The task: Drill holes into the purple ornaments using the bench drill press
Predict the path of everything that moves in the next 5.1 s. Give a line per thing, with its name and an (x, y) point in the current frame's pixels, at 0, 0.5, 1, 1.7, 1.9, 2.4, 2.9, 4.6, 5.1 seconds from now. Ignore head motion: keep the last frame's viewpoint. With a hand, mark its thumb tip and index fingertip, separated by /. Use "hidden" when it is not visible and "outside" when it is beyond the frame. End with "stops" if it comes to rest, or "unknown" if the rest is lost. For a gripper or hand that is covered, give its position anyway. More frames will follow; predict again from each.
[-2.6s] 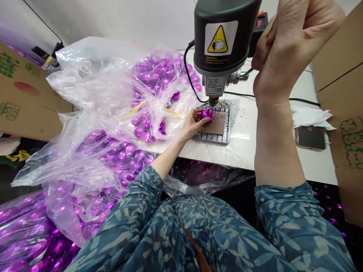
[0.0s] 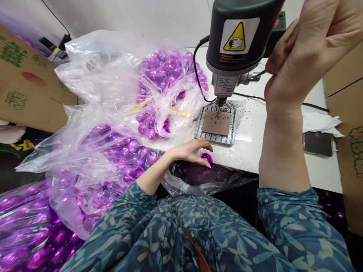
purple ball ornament: hidden hidden (183, 96) (203, 113) (206, 112) (214, 115) (218, 119) (212, 130) (197, 176)
right hand: outside/(307, 47) outside/(298, 50) unknown

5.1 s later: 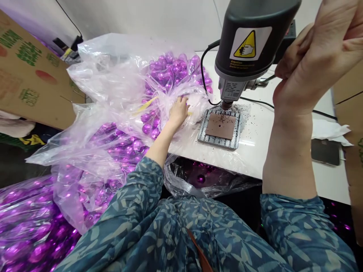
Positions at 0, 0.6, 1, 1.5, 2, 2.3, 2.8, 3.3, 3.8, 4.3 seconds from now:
drill press feed lever: (270, 79) (271, 79) (271, 81) (271, 81) (271, 82) (272, 83) (266, 87) (264, 92) (270, 79) (269, 80)
purple ball ornament: (185, 102) (190, 107) (213, 116) (218, 118) (221, 122) (223, 122) (222, 122) (223, 123) (210, 154) hidden
left hand: (189, 106)/(190, 103) (191, 98)/(191, 97) (216, 116)/(210, 110) (223, 123)/(217, 112) (223, 130)/(219, 116) (225, 131)/(221, 116) (225, 131)/(221, 116) (225, 131)/(221, 116) (215, 165)/(214, 149) (179, 123)/(179, 116)
right hand: outside/(326, 43) outside/(315, 52) outside/(308, 51) (349, 1)/(305, 52) (351, 3)/(308, 54) (357, 15)/(304, 64) (293, 80)/(279, 108) (269, 103)/(262, 119) outside/(309, 46) (349, 3)/(305, 55)

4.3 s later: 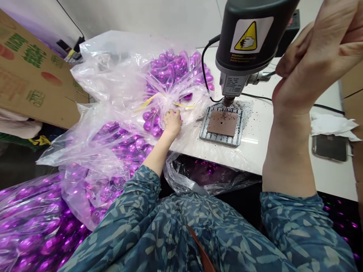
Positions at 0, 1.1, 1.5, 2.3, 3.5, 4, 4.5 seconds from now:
drill press feed lever: (271, 74) (272, 77) (272, 77) (267, 85) (271, 74) stops
purple ball ornament: (175, 116) (222, 118) (225, 118) (225, 118) hidden hidden hidden
purple ball ornament: (188, 97) (188, 97) (188, 97) (188, 97) (184, 99) (190, 109) (217, 115)
left hand: (180, 121)/(180, 115) (224, 125)/(218, 114) (226, 125)/(220, 115) (227, 124)/(220, 115) (188, 97)/(188, 98) (193, 103)/(195, 106) (218, 115)/(214, 108)
right hand: outside/(308, 47) outside/(305, 57) (334, 17)/(295, 74) (273, 97)/(266, 115) outside/(320, 48) outside/(312, 57) outside/(310, 53)

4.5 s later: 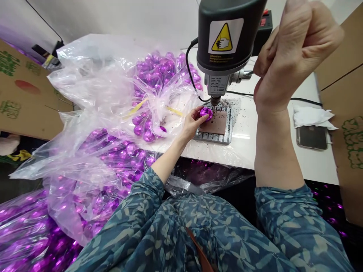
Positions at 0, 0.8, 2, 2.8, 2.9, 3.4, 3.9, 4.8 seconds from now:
purple ball ornament: (206, 114) (214, 117) (214, 117) (195, 179) hidden hidden hidden hidden
purple ball ornament: hidden hidden hidden hidden hidden (184, 103) (194, 111) (212, 117)
left hand: (208, 113)/(204, 107) (217, 124)/(211, 112) (218, 123)/(211, 113) (181, 103)/(181, 101) (178, 101)/(180, 96) (183, 97)/(184, 97) (191, 104)/(186, 105) (214, 122)/(208, 111)
right hand: outside/(284, 50) (318, 10)/(278, 67) unknown

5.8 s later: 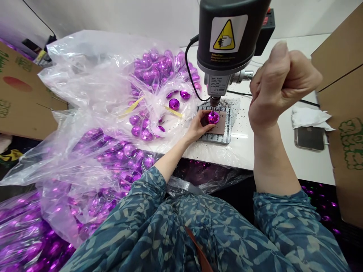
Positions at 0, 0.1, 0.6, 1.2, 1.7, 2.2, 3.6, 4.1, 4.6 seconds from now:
drill press feed lever: (251, 76) (251, 75) (249, 80) (253, 69) (256, 67) (255, 68) (250, 78) (249, 82) (253, 72)
purple ball ornament: (213, 118) (214, 117) (213, 117) (213, 118) (200, 171) hidden hidden hidden hidden
purple ball ornament: (174, 104) (174, 104) (174, 104) (174, 104) (174, 104) (183, 99) (212, 117) (212, 117) (209, 120)
left hand: (218, 125)/(211, 112) (218, 126)/(211, 112) (217, 125)/(211, 112) (218, 124)/(211, 113) (187, 111)/(188, 113) (183, 98)/(180, 95) (216, 124)/(210, 112) (216, 124)/(210, 112) (214, 127)/(208, 117)
right hand: (287, 41)/(267, 89) (283, 51)/(270, 92) (263, 83)/(259, 108) outside/(296, 28) outside/(291, 13) outside/(302, 18) (275, 64)/(266, 97) (250, 91)/(250, 107) outside/(284, 55)

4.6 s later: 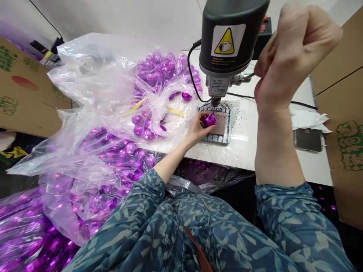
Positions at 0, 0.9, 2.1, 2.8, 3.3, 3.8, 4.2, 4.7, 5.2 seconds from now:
drill press feed lever: (251, 75) (250, 72) (252, 76) (252, 77) (250, 80) (252, 73) (254, 69) stops
purple ball ornament: (186, 97) (184, 95) (207, 117) (214, 117) (213, 117) (214, 117) (208, 129) (197, 176) hidden
left hand: (214, 128)/(209, 117) (190, 98)/(185, 96) (210, 114)/(205, 110) (217, 123)/(213, 112) (217, 123)/(212, 112) (217, 123)/(212, 112) (214, 137)/(211, 127) (178, 101)/(181, 96) (175, 101)/(176, 97)
right hand: outside/(281, 59) outside/(286, 50) outside/(285, 49) (301, 25)/(270, 79) (269, 76)/(261, 104) unknown

